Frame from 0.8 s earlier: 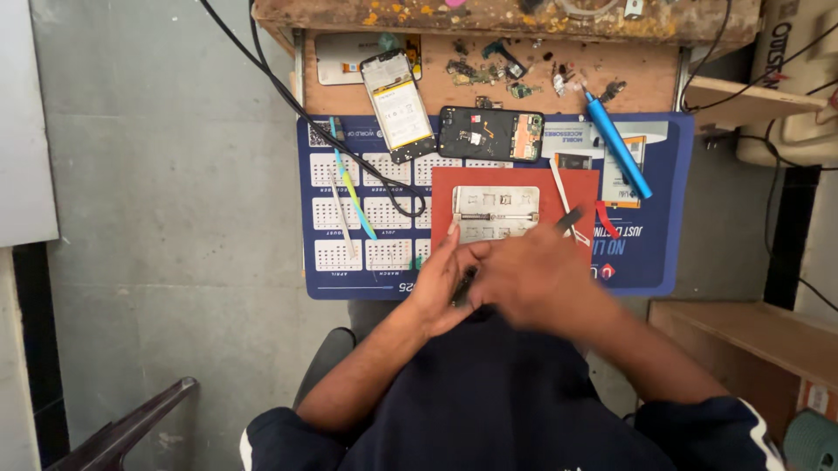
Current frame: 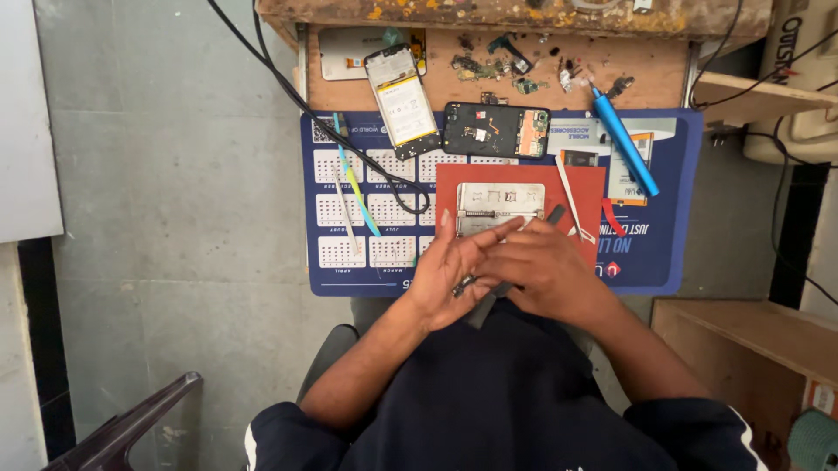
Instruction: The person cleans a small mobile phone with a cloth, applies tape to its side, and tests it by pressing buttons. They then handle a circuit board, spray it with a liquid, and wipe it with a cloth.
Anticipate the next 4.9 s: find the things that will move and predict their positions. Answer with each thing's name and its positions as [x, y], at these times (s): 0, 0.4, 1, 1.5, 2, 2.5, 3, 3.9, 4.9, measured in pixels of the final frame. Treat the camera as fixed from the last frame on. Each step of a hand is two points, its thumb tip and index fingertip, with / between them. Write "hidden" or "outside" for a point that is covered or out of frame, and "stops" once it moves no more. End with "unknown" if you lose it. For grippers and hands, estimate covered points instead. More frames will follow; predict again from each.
small circuit board: [463, 284] [470, 271] [467, 279] [469, 281] [465, 282] [463, 280] [465, 276] [469, 258] [483, 279]
black cleaning brush: [550, 220] [522, 287] [578, 227] [593, 206] [578, 221] [570, 223] [531, 240] [522, 309] [604, 227]
left hand: [446, 211]/[522, 229] [444, 207]/[523, 221] [445, 210]/[521, 217] [452, 215]/[524, 231] [447, 215]/[517, 231] [443, 211]/[517, 227] [441, 209]/[515, 209] [441, 208]/[504, 202] [488, 231]/[525, 268]
right hand: [501, 285]/[483, 269] [519, 292]/[505, 257] [501, 271]/[491, 253] [502, 277]/[497, 268] [501, 277]/[489, 268] [492, 279]/[489, 273] [521, 251]/[532, 221] [503, 310]/[497, 261] [506, 284]/[502, 281]

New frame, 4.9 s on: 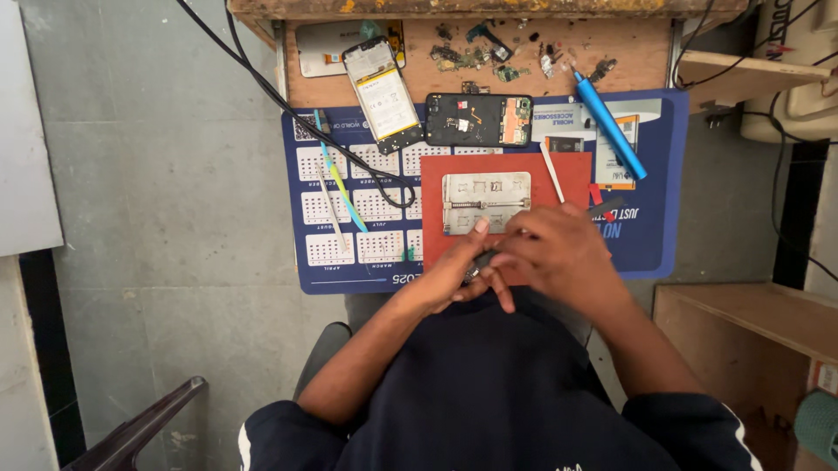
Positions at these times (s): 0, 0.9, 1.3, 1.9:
black cleaning brush: [596, 212] [597, 150] [589, 142] [589, 142]
left hand: [476, 221]/[517, 257] [468, 252]/[466, 253] [471, 271]/[461, 262] [456, 281]/[461, 239]
right hand: [496, 273]/[492, 271] [601, 166]/[598, 143] [583, 189]/[587, 164] outside

